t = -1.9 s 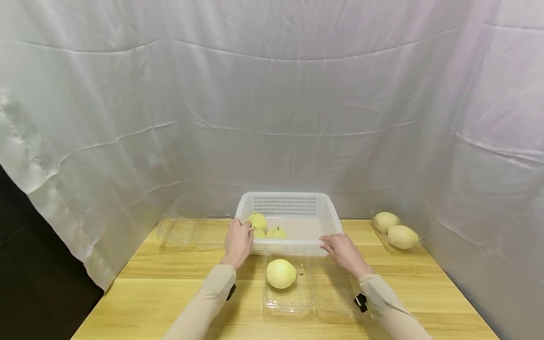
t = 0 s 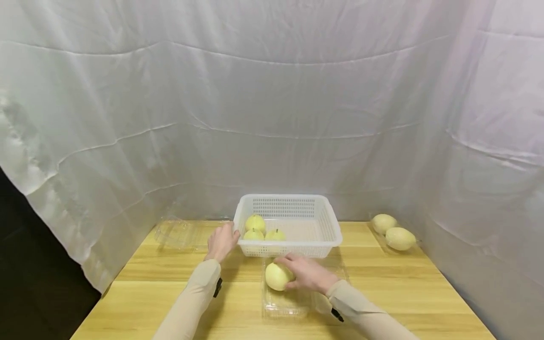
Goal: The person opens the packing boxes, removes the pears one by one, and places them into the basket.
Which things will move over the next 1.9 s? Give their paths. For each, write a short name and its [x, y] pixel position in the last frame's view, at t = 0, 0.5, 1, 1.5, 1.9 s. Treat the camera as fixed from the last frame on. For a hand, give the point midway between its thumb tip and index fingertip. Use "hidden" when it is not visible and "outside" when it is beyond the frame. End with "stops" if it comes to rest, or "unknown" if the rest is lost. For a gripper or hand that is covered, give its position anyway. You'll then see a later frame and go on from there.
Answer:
yellow pear: [278, 276] [277, 277] [279, 272] [289, 262] [291, 249]
right hand: [281, 275] [279, 276] [280, 273] [290, 263] [290, 249]

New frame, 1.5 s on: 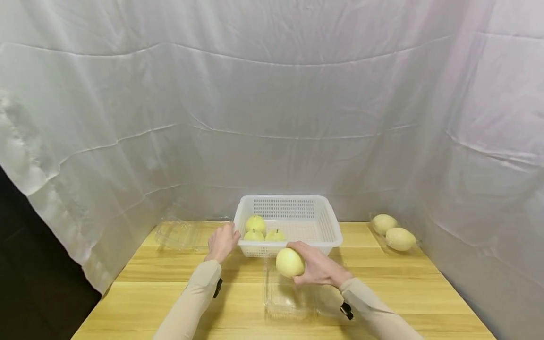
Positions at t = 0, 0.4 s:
yellow pear: [290, 263] [291, 249]
right hand: [291, 263] [291, 250]

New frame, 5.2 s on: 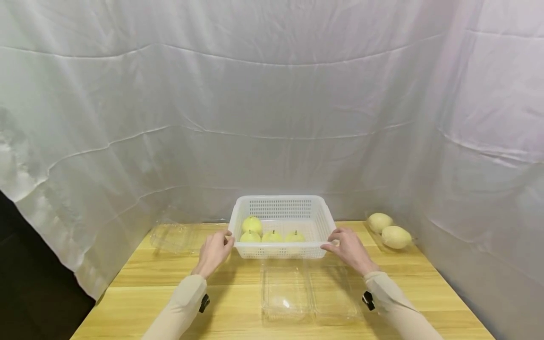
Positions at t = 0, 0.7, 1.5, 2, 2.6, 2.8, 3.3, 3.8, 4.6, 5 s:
clear plastic clamshell box: [308, 292] [308, 292] [305, 291] [295, 292] [262, 297] [249, 294] [215, 286] [189, 283] [177, 283] [172, 282]
left hand: [234, 237] [258, 258] [269, 280] [258, 281] [229, 277] [216, 275] [174, 273] [146, 268] unknown

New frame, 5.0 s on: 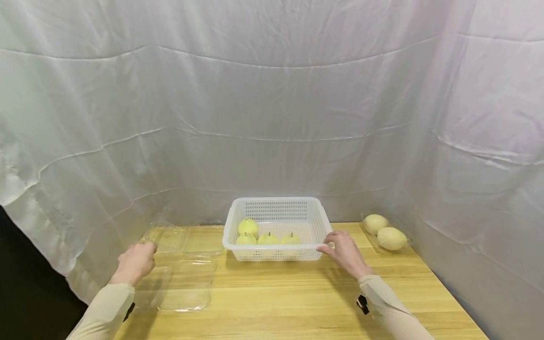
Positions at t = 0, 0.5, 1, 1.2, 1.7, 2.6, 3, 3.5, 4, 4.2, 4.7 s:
clear plastic box with two pears: [384, 233] [384, 233] [384, 233] [384, 233] [384, 233] [383, 233] [385, 236] [381, 243] [377, 250] [376, 254] [368, 263]
left hand: [154, 258] [195, 255] [219, 241] [224, 239] [231, 243] stops
right hand: [322, 248] [322, 247] [327, 243] [332, 239] [353, 239] [384, 239] [379, 241] [372, 237] [369, 238] [367, 242] [356, 249]

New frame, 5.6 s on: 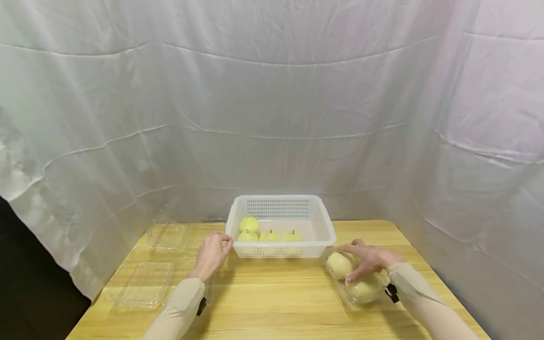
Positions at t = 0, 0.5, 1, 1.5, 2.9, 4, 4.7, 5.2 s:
clear plastic box with two pears: [354, 278] [343, 282] [328, 284] [312, 283] [292, 284] [287, 284] [281, 286] [280, 286]
left hand: [234, 241] [234, 241] [234, 241] [234, 241] [264, 276] [267, 301] [262, 305] [259, 285]
right hand: [343, 264] [331, 266] [319, 267] [304, 267] [289, 276] [270, 294] [263, 295] [262, 298]

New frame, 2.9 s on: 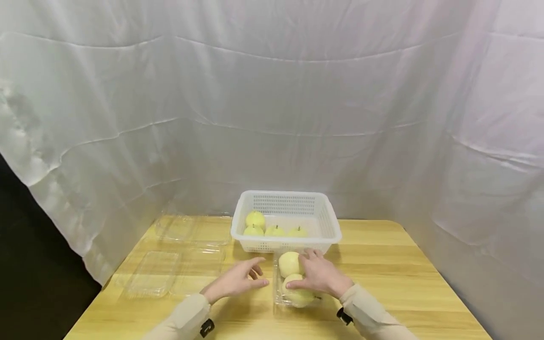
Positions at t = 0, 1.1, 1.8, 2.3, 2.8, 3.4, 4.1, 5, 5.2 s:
clear plastic box with two pears: [297, 279] [291, 278] [286, 280] stops
left hand: [269, 270] [271, 295] [266, 298] [263, 278] [264, 258] [268, 255] stops
right hand: [293, 271] [274, 288] [268, 288] stops

